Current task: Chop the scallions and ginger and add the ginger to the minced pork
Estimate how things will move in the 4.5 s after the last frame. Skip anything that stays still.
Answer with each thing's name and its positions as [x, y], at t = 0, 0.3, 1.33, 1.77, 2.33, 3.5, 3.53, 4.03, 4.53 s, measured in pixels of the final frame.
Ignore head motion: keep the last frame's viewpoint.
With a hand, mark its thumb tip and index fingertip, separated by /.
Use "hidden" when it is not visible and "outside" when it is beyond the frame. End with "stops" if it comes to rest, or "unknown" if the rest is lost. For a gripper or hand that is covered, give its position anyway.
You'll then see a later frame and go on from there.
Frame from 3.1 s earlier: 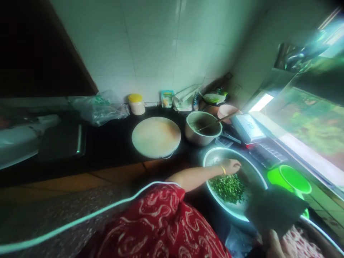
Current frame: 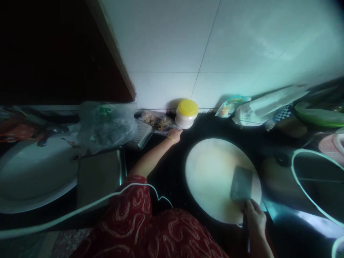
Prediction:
steel cleaver: hidden hidden [242, 185] [241, 185] [241, 184] [239, 163] [239, 162] [243, 187] [204, 213]
piece of ginger: hidden hidden hidden hidden hidden [171, 205] [169, 210] [166, 253] outside
left hand: [179, 134]/[183, 131] [163, 124]/[163, 124] [156, 123]/[155, 121] [164, 126]/[161, 126] [162, 116]/[159, 118] [172, 205]/[167, 189] [170, 211]/[165, 194] [164, 255]/[158, 231] outside

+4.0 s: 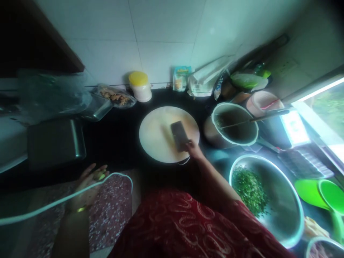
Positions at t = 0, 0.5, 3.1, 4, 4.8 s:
steel cleaver: [180, 136] [145, 156] hidden outside outside
piece of ginger: [101, 176] [91, 193] hidden hidden outside
left hand: [97, 174]/[95, 164] [84, 192]/[88, 181] outside outside outside
right hand: [185, 145]/[185, 144] [153, 163]/[154, 162] unknown

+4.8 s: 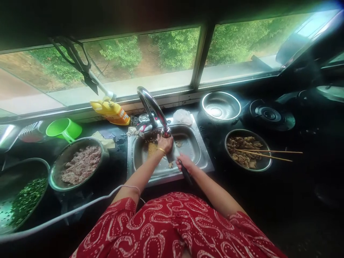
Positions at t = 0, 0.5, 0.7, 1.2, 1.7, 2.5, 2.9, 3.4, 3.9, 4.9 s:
steel cleaver: [175, 152] [168, 144] [163, 154] [202, 155] [205, 160] [207, 163] [179, 147] [180, 142] [201, 151] [211, 161]
piece of ginger: [171, 165] [171, 165] [171, 165] [171, 165] [172, 145] [175, 145] [173, 146] [171, 143] [169, 143] hidden
left hand: [171, 138]/[169, 131] [154, 150]/[150, 139] [178, 161]/[176, 145] [168, 160]/[167, 158] [175, 148]/[174, 145] [177, 146]/[176, 144] [175, 145]/[174, 148] [171, 145]/[171, 147] [170, 143]/[171, 144] [145, 134]/[143, 131]
right hand: [176, 158]/[178, 157] [181, 151]/[178, 149] [178, 152]/[176, 153] [214, 167]/[215, 164] [206, 165]/[204, 164] [217, 175]/[218, 165] [186, 156]/[185, 159] [187, 153]/[187, 156] [209, 162]/[211, 155] [185, 161]/[183, 159]

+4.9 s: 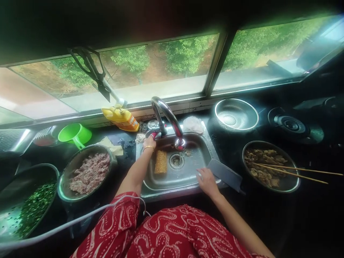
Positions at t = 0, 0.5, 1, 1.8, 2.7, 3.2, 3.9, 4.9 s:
piece of ginger: hidden hidden [176, 161] [182, 158] [185, 158] stops
red peeler: [153, 135] [155, 141] [191, 156] [197, 151] [197, 150] [196, 150] [199, 151] [197, 148]
left hand: [154, 141]/[152, 137] [151, 147]/[151, 147] [178, 163]/[177, 161] [186, 160]/[184, 157] [186, 160]/[186, 158] [187, 158]/[186, 158] [186, 159]/[185, 159] [186, 160]/[185, 156]
right hand: [198, 174]/[195, 171] [165, 152]/[163, 156] [183, 155]/[186, 157] [187, 153]/[189, 152] [189, 149]/[191, 151] [186, 151]/[188, 152] [192, 149]/[193, 151] [187, 150]/[189, 150]

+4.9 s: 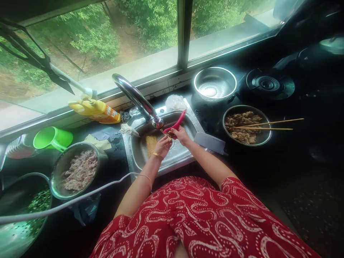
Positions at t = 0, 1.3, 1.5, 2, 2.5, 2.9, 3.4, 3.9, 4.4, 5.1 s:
right hand: [169, 129]/[171, 129] [169, 128]/[171, 129] [171, 127]/[173, 128] [169, 128]/[170, 129] [173, 125]/[174, 127] [177, 122]/[176, 125] [170, 126]/[173, 128] [170, 126]/[173, 127] [170, 129]/[171, 130] [174, 124]/[176, 125]

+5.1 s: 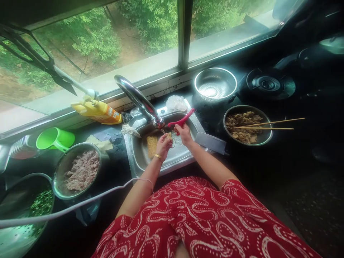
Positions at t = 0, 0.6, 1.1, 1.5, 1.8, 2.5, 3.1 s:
right hand: [175, 124]/[177, 125] [176, 125]/[178, 125] [170, 130]/[173, 129] [176, 125]/[178, 125] [169, 131]/[171, 130] [170, 130]/[172, 130] [173, 129]/[175, 128]

